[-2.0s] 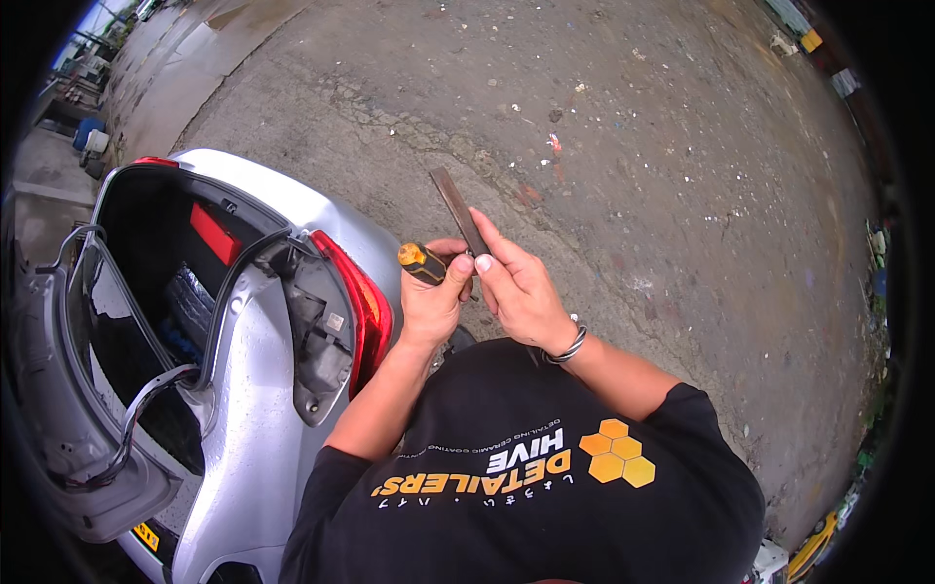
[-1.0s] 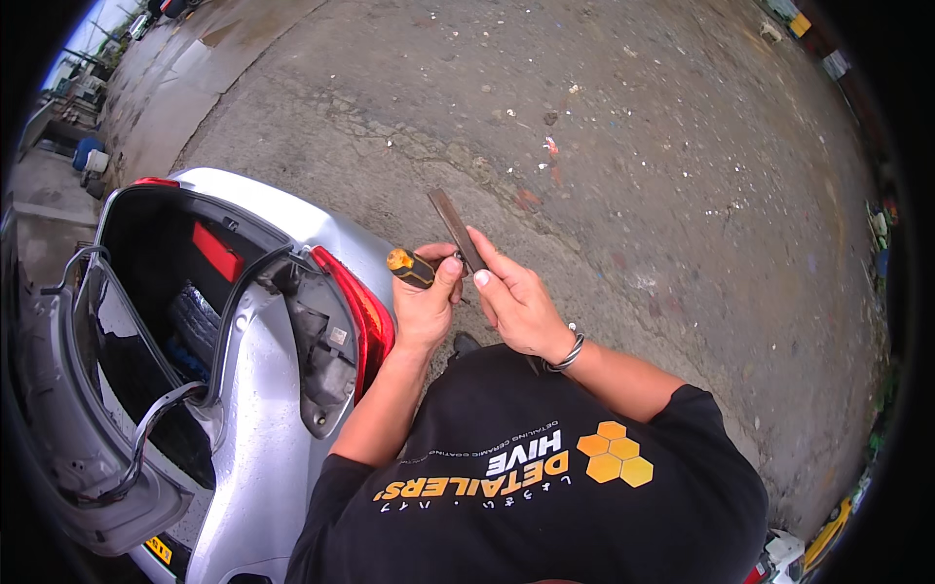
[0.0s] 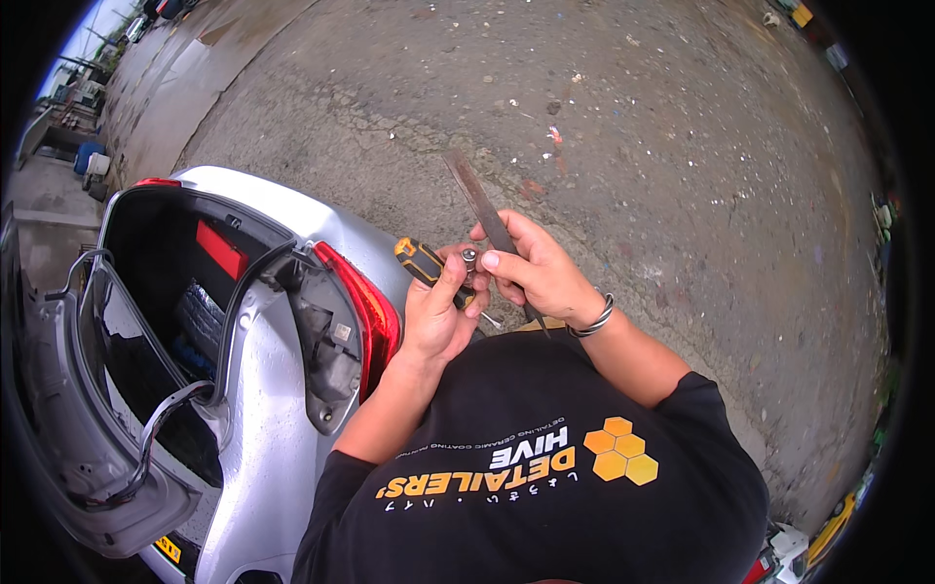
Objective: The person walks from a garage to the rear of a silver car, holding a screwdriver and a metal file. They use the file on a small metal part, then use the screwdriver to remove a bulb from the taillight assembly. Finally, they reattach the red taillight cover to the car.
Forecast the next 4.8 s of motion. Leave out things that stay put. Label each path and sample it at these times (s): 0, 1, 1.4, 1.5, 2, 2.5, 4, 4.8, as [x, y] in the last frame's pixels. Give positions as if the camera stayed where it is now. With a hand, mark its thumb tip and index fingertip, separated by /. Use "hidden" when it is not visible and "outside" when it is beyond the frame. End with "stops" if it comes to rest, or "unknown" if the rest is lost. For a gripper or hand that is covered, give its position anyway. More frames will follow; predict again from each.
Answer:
flat metal file: [500, 237] [493, 263] [497, 264] [494, 259] [493, 255] [491, 257] [492, 270] [527, 242]
left hand: [448, 260]/[467, 251] [458, 257]/[458, 242] [462, 258]/[463, 243] [463, 256]/[463, 243] [466, 254]/[464, 243] [465, 255]/[463, 243] [463, 259]/[458, 247] [453, 270]/[461, 258]
right hand: [487, 251]/[476, 241] [494, 260]/[481, 209] [494, 264]/[480, 214] [494, 261]/[479, 211] [494, 260]/[479, 211] [492, 261]/[477, 213] [491, 271]/[477, 221] [516, 225]/[501, 197]

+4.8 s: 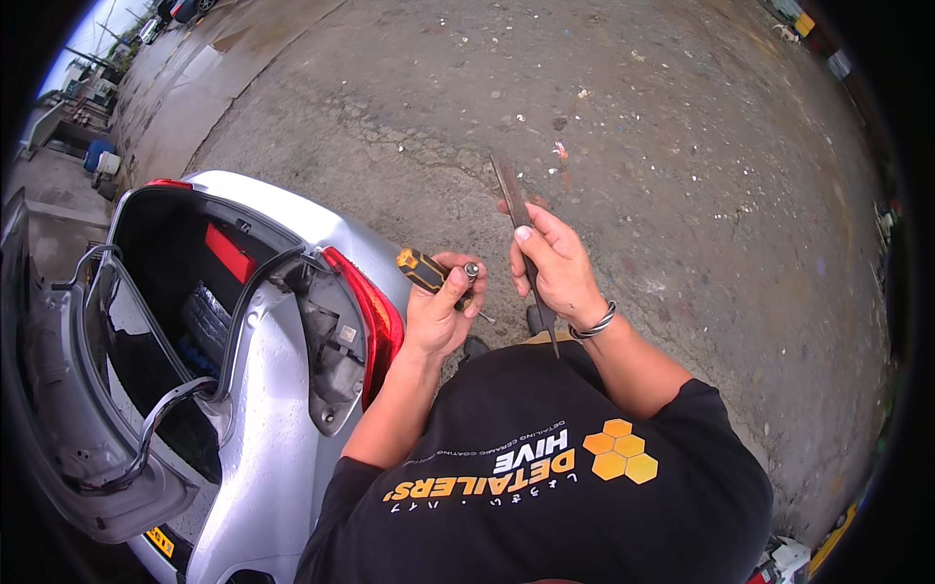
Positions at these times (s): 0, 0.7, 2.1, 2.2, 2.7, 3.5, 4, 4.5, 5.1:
yellow and black screwdriver: [430, 276] [443, 278] [426, 270] [423, 266] [419, 258] [418, 257] [418, 256] [427, 256] [441, 255]
flat metal file: [526, 247] [517, 256] [513, 260] [510, 258] [490, 266] [488, 268] [487, 268] [489, 258] [522, 241]
small light bulb with metal base: [472, 270] [482, 281] [466, 257] [465, 252] [466, 245] [463, 245] [462, 244] [471, 244] [476, 256]
left hand: [455, 272]/[464, 261] [463, 284]/[480, 273] [450, 261]/[462, 254] [448, 256]/[455, 249] [451, 250]/[444, 242] [455, 250]/[450, 244] [455, 251]/[449, 243] [461, 248]/[454, 238] [456, 248]/[468, 246]
right hand: [516, 230]/[502, 204] [489, 279]/[488, 259] [509, 250]/[480, 246] [506, 245]/[477, 237] [485, 251]/[467, 221] [484, 253]/[468, 222] [481, 251]/[468, 221] [484, 245]/[471, 214] [507, 229]/[490, 220]

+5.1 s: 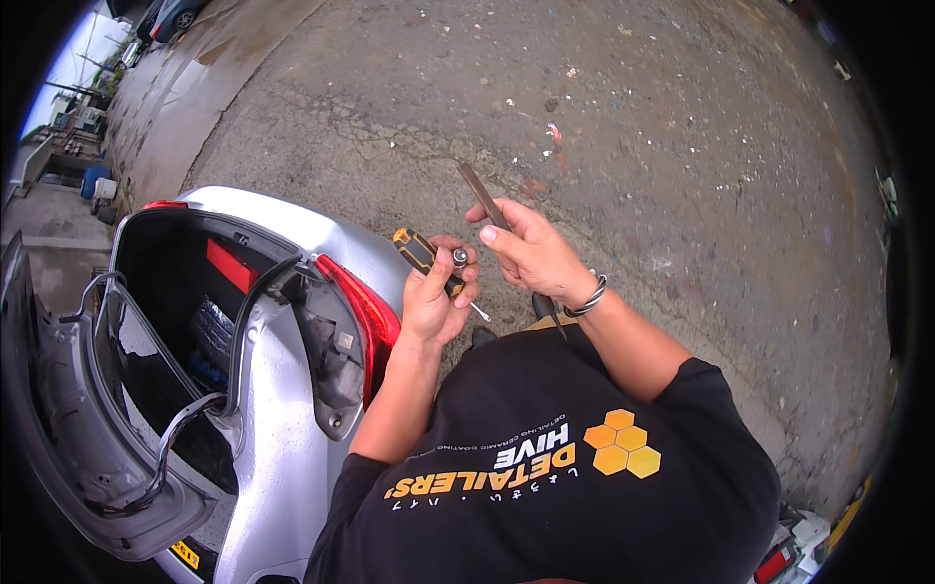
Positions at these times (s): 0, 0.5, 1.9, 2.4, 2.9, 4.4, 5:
yellow and black screwdriver: [424, 258] [429, 266] [411, 275] stops
flat metal file: [505, 237] [497, 245] [511, 264] [495, 290] [490, 282] [475, 285] [475, 279]
small light bulb with metal base: [459, 255] [466, 264] [460, 270] [453, 276] [450, 277] [443, 261] [450, 265]
left hand: [437, 250]/[450, 246] [446, 262]/[458, 254] [449, 278]/[444, 267] [439, 284]/[438, 271] [440, 284]/[433, 272] [438, 271]/[429, 267] [441, 271]/[433, 267]
right hand: [487, 226]/[471, 217] [475, 236]/[461, 231] [494, 250]/[474, 218] [485, 288]/[467, 245] [478, 279]/[461, 240] [466, 270]/[447, 238] [465, 269]/[450, 237]

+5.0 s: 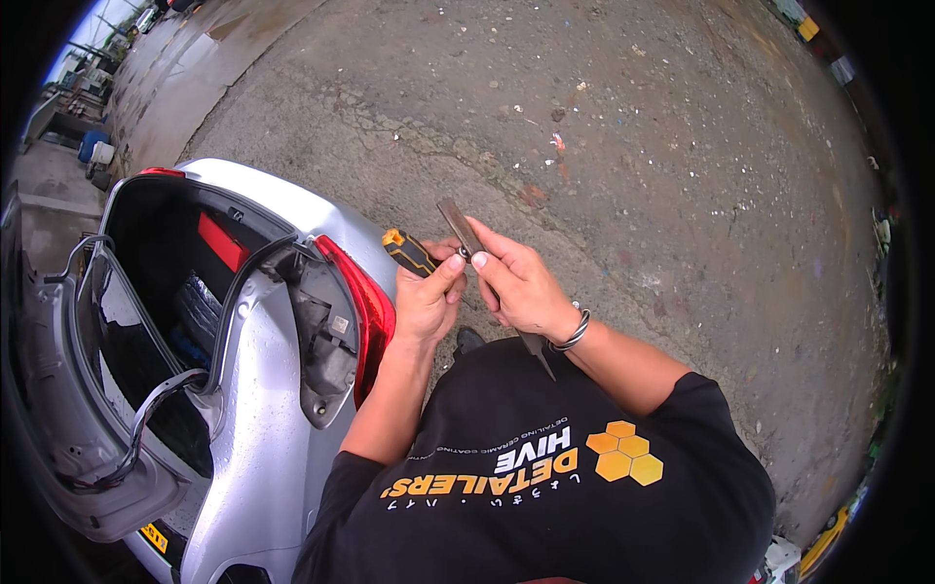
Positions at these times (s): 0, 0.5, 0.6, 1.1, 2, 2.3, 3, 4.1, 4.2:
yellow and black screwdriver: [415, 258] [413, 251] [422, 253] [418, 243] [435, 261] [443, 262] [448, 248] [340, 401] [345, 393]
flat metal file: [486, 270] [490, 270] [492, 264] [527, 251] [506, 247] [509, 249] [544, 259] [401, 301] [397, 303]
small light bulb with metal base: [463, 254] [460, 245] [469, 248] [453, 234] [476, 267] [484, 263] [496, 243] [379, 310] [378, 312]
left hand: [453, 260]/[445, 255] [457, 255]/[448, 250] [461, 256]/[453, 249] [439, 239]/[440, 232] [454, 266]/[465, 256] [464, 264]/[475, 255] [480, 239]/[486, 241] [350, 401]/[342, 394] [356, 395]/[348, 386]
right hand: [479, 259]/[464, 226] [484, 253]/[468, 222] [485, 249]/[470, 218] [514, 230]/[497, 205] [486, 254]/[480, 248] [491, 250]/[485, 248] [523, 271]/[502, 227] [381, 311]/[378, 313] [381, 314]/[378, 316]

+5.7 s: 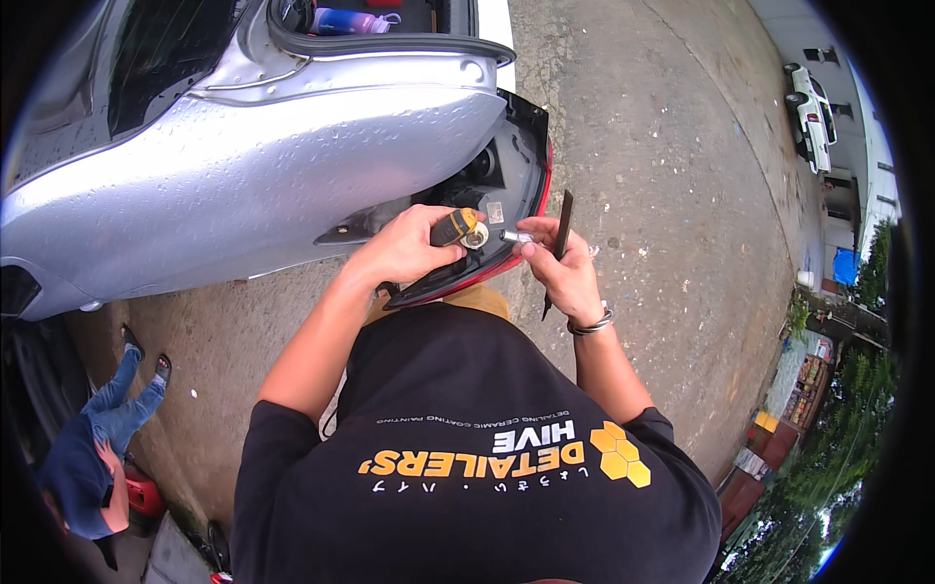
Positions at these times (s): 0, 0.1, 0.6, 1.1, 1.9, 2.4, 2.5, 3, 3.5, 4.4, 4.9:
yellow and black screwdriver: [451, 228] [453, 223] [449, 217] [450, 221] [462, 218] [465, 217] [467, 215] [465, 207] [428, 212] [413, 222] [408, 218]
flat metal file: [558, 251] [559, 252] [559, 254] [557, 264] [553, 249] [538, 241] [531, 242] [532, 234] [541, 282] [522, 294] [522, 314]
small light bulb with metal base: [517, 237] [518, 236] [514, 243] [518, 249] [515, 233] [513, 234] [512, 233] [509, 227] [459, 221] [452, 231] [446, 228]
white bulb socket: [473, 235] [480, 238] [475, 230] [477, 234] [489, 227] [491, 226] [488, 227] [487, 219] [450, 217] [438, 227] [433, 224]
left hand: [462, 256]/[478, 226] [468, 251]/[481, 224] [475, 246]/[471, 229] [478, 250]/[473, 227] [489, 243]/[481, 224] [488, 240]/[482, 224] [488, 239]/[482, 224] [489, 231]/[481, 221] [453, 230]/[445, 220] [443, 239]/[438, 224] [437, 236]/[429, 216]
right hand: [523, 248]/[520, 230] [524, 248]/[522, 232] [520, 253]/[522, 234] [520, 260]/[524, 239] [522, 251]/[530, 226] [519, 251]/[530, 228] [515, 251]/[527, 231] [512, 242]/[523, 220] [529, 282]/[523, 286] [511, 289]/[511, 302] [509, 305]/[510, 315]

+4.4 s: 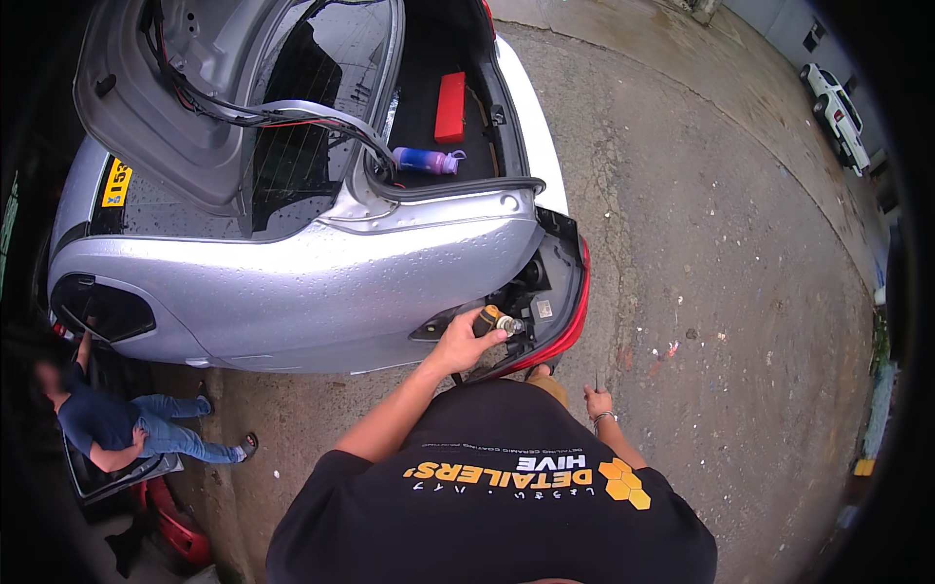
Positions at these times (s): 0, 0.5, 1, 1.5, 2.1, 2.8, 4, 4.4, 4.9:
flat metal file: [598, 390] [599, 409] [594, 407] [592, 409] stops
right hand: [587, 386]/[588, 399] [587, 401]/[589, 412] [582, 399]/[585, 410] [581, 403]/[583, 413] stops

